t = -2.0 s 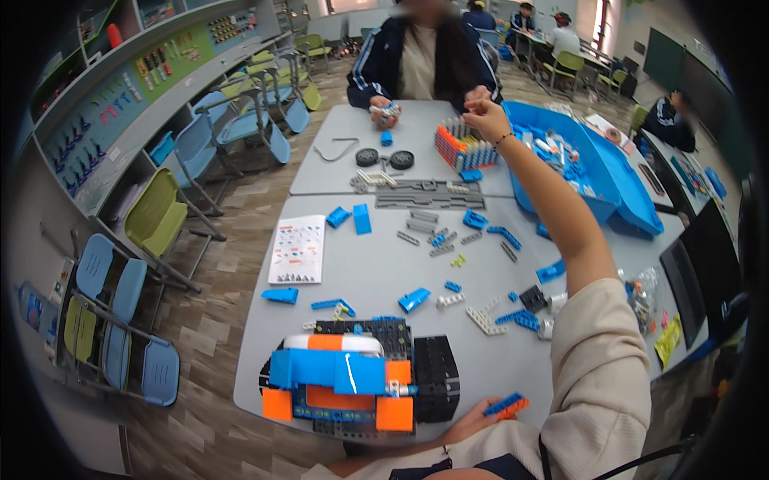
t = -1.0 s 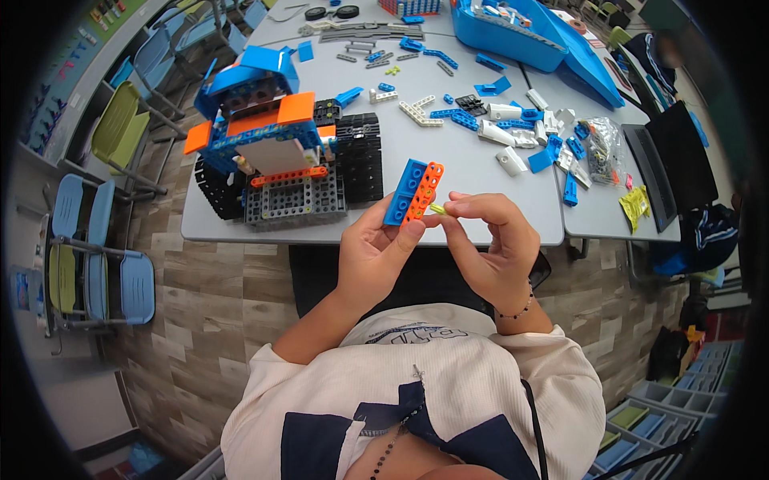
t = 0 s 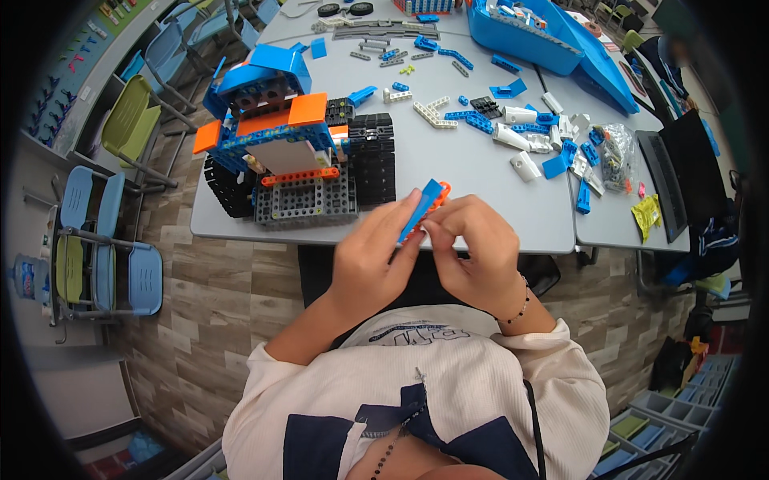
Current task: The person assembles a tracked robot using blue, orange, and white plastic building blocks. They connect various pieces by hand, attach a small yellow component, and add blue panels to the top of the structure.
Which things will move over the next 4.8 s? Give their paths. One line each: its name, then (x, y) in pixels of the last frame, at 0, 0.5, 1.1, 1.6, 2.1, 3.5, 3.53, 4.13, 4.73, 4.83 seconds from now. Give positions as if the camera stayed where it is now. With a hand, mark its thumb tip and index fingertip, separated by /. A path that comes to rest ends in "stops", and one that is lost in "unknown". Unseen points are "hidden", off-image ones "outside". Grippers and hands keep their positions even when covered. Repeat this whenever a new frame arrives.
blue panel with orange beam: (423, 208) (413, 194) (421, 207) (417, 214) (346, 202) (277, 118) (277, 118) (282, 126) (278, 138) (268, 139)
yellow-green connector pin: hidden (443, 212) (438, 222) (405, 220) (377, 219) hidden hidden hidden hidden hidden
left hand: (420, 233)/(414, 189) (410, 221)/(423, 193) (426, 245)/(420, 200) (426, 246)/(416, 207) (371, 219)/(364, 184) (256, 145)/(255, 121) (258, 145)/(255, 119) (264, 147)/(255, 121) (271, 173)/(229, 146) (269, 169)/(231, 133)
right hand: (434, 226)/(445, 235) (445, 232)/(469, 235) (434, 240)/(464, 250) (435, 234)/(457, 243) (420, 238)/(435, 227) (421, 227)/(423, 214) (422, 224)/(424, 211) (427, 214)/(430, 201) (393, 201)/(391, 139) (392, 222)/(389, 159)

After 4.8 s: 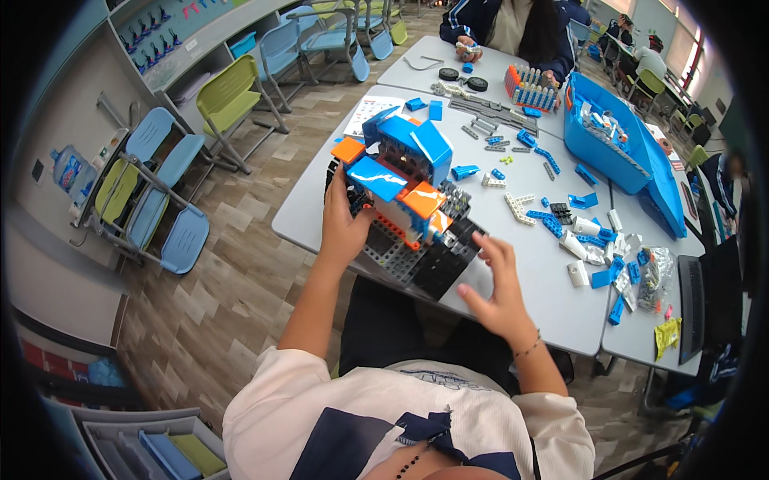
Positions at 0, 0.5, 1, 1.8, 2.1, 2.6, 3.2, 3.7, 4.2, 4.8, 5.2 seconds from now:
blue and orange tracked robot: (402, 202) (423, 193) (431, 181) stops
blue panel with orange beam: (376, 179) (388, 138) (392, 124) stops
left hand: (371, 206)/(348, 160) (395, 142)/(404, 135) (427, 120)/(437, 120) (434, 123)/(439, 123) (435, 132)/(442, 127) (355, 91)/(398, 88) (336, 143)/(376, 134) (432, 118)/(440, 100) (368, 162)/(394, 143) (344, 213)/(351, 205) (348, 227)/(361, 201)
right hand: (462, 290)/(477, 237) (429, 295)/(417, 262) (406, 269)/(386, 238) (402, 270)/(387, 241) unknown

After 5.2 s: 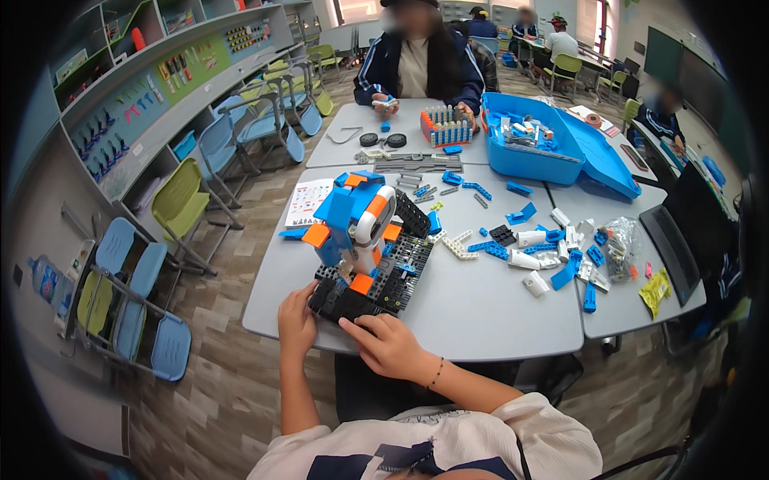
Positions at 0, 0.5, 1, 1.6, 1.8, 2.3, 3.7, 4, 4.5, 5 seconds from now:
blue and orange tracked robot: (365, 248) (377, 255) (389, 255) (388, 248) (384, 248) (385, 261) (389, 263) (362, 270) (322, 284) (319, 282)
blue panel with orange beam: (324, 209) (350, 209) (365, 226) (368, 229) (366, 231) (379, 251) (385, 251) (343, 256) (274, 270) (269, 271)
left hand: (310, 310)/(314, 285) (337, 340)/(336, 308) (398, 359)/(404, 326) (366, 332)/(370, 300) (355, 322)/(359, 289) (369, 342)/(373, 313) (374, 339)/(377, 312) (357, 336)/(347, 311) (328, 313)/(314, 302) (327, 312)/(312, 301)
right hand: (368, 346)/(345, 320) (410, 338)/(389, 314) (465, 290)/(446, 273) (472, 278)/(465, 255) (444, 297)/(455, 260) (451, 289)/(452, 256) (453, 288)/(455, 257) (428, 305)/(429, 270) (378, 353)/(363, 316) (422, 340)/(413, 304)

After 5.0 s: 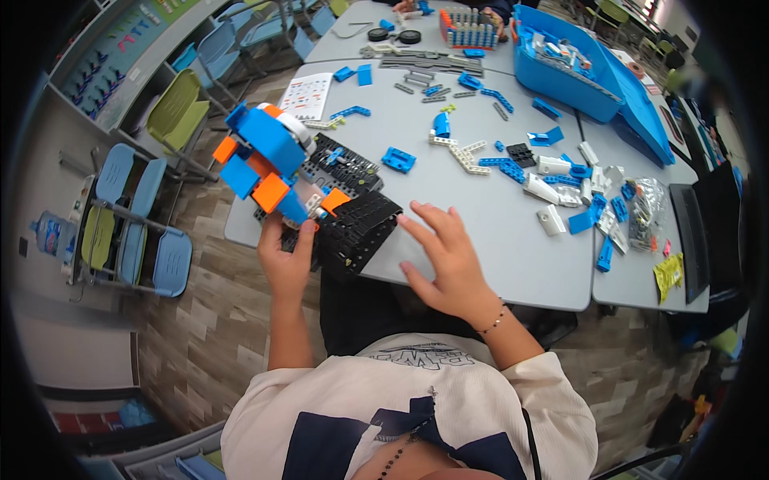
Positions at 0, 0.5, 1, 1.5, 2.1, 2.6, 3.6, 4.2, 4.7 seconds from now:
blue and orange tracked robot: (300, 186) (309, 184) (336, 182) (388, 177) stops
blue panel with orange beam: (240, 176) (245, 176) (297, 172) (369, 166) stops
white L-shaped beam: (475, 148) (475, 150) (484, 131) (516, 194) (552, 303) hidden hidden hidden hidden
white perforated beam: (317, 124) (317, 124) (317, 124) (317, 124) (312, 179) (310, 258) (375, 265) (392, 281) (368, 287)
yellow-green connector pin: hidden hidden hidden hidden hidden (319, 265) (426, 246) (403, 264) (398, 277)
yellow-green connector pin: hidden hidden hidden hidden hidden (328, 243) (394, 252) (394, 274) (393, 290)
left hand: (308, 221)/(293, 208) (319, 219)/(309, 208) (378, 230)/(367, 204) (288, 199)/(293, 185) (322, 125)/(320, 119) (305, 275)/(298, 249) (369, 279)/(365, 241) (393, 290)/(393, 261) (349, 283)/(350, 275)
right hand: (412, 263)/(404, 220) (482, 154)/(476, 146) (496, 134)/(496, 132) (577, 187)/(569, 180) (582, 288)/(564, 294) (365, 293)/(367, 301) (423, 257)/(417, 266) (401, 271)/(408, 278) (414, 281)/(415, 294)

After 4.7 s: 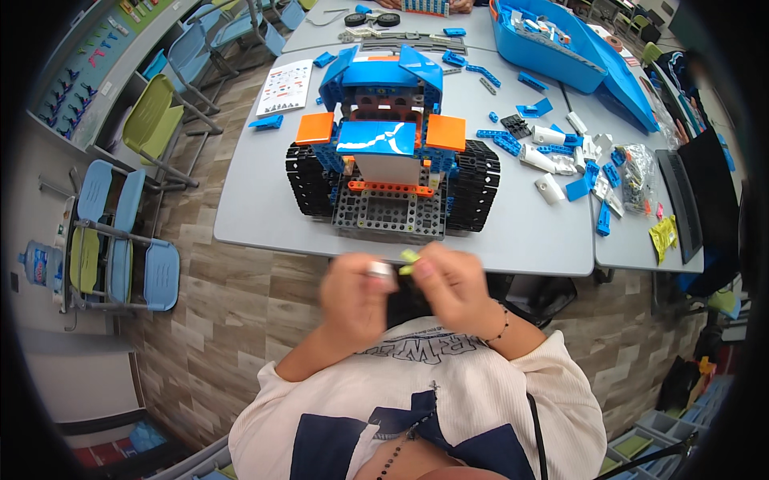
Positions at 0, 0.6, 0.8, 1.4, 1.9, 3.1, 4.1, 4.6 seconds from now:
white L-shaped beam: hidden (517, 271) (512, 276) (471, 285) (429, 292) (491, 262) (455, 284) (456, 296)
yellow-green connector pin: (410, 256) (521, 218) (516, 224) (378, 269) (365, 258) (433, 276) (432, 281) (438, 285)
yellow-green connector pin: (406, 270) (517, 231) (512, 235) (382, 283) (415, 252) (414, 266) (407, 274) (419, 284)
left hand: (359, 267)/(359, 260) (317, 128)/(316, 125) (307, 119)/(306, 113) (377, 275)/(382, 250) (360, 260)/(371, 248) (436, 270)/(426, 272) (431, 283)/(424, 279) (439, 289)/(434, 286)
right hand: (428, 258)/(428, 272) (526, 224)/(511, 244) (522, 229)/(506, 249) (390, 268)/(384, 291) (425, 249)/(412, 256) (499, 242)/(476, 223) (455, 266)/(431, 237) (462, 272)/(452, 246)

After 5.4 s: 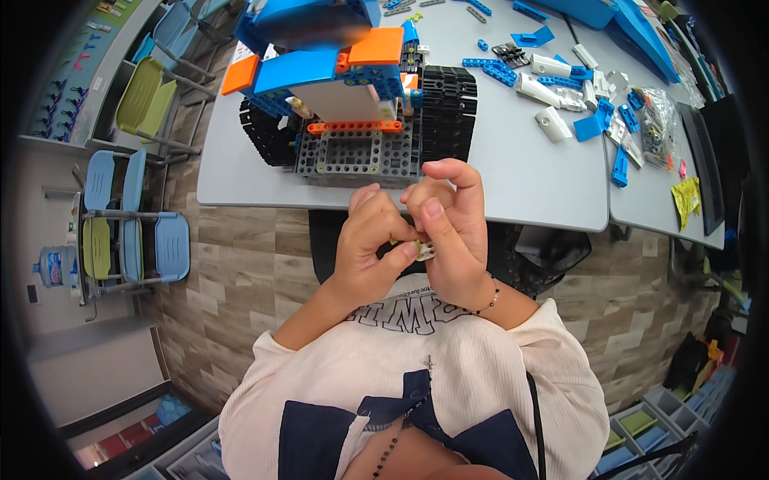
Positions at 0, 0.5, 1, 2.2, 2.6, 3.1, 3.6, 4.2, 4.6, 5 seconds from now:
white L-shaped beam: (425, 248) (439, 223) (456, 238) (413, 204) (408, 210) (400, 208) (402, 199) (400, 199) stops
yellow-green connector pin: (403, 220) (411, 215) (447, 237) (417, 216) (417, 222) (411, 221) (406, 216) hidden hidden hidden
left hand: (411, 248)/(406, 240) (403, 222)/(408, 204) (436, 240)/(438, 229) (404, 217)/(408, 206) (404, 223)/(404, 217) (402, 220)/(391, 217) (404, 207)/(395, 210) (398, 209)/(386, 210) (393, 211)/(380, 209) (387, 215)/(376, 210)
right hand: (427, 206)/(423, 160) (441, 186)/(435, 138) (449, 200)/(428, 145) (430, 231)/(434, 193) (424, 222)/(420, 197) (415, 223)/(412, 198) (413, 219)/(410, 198) (406, 226)/(404, 205) stops

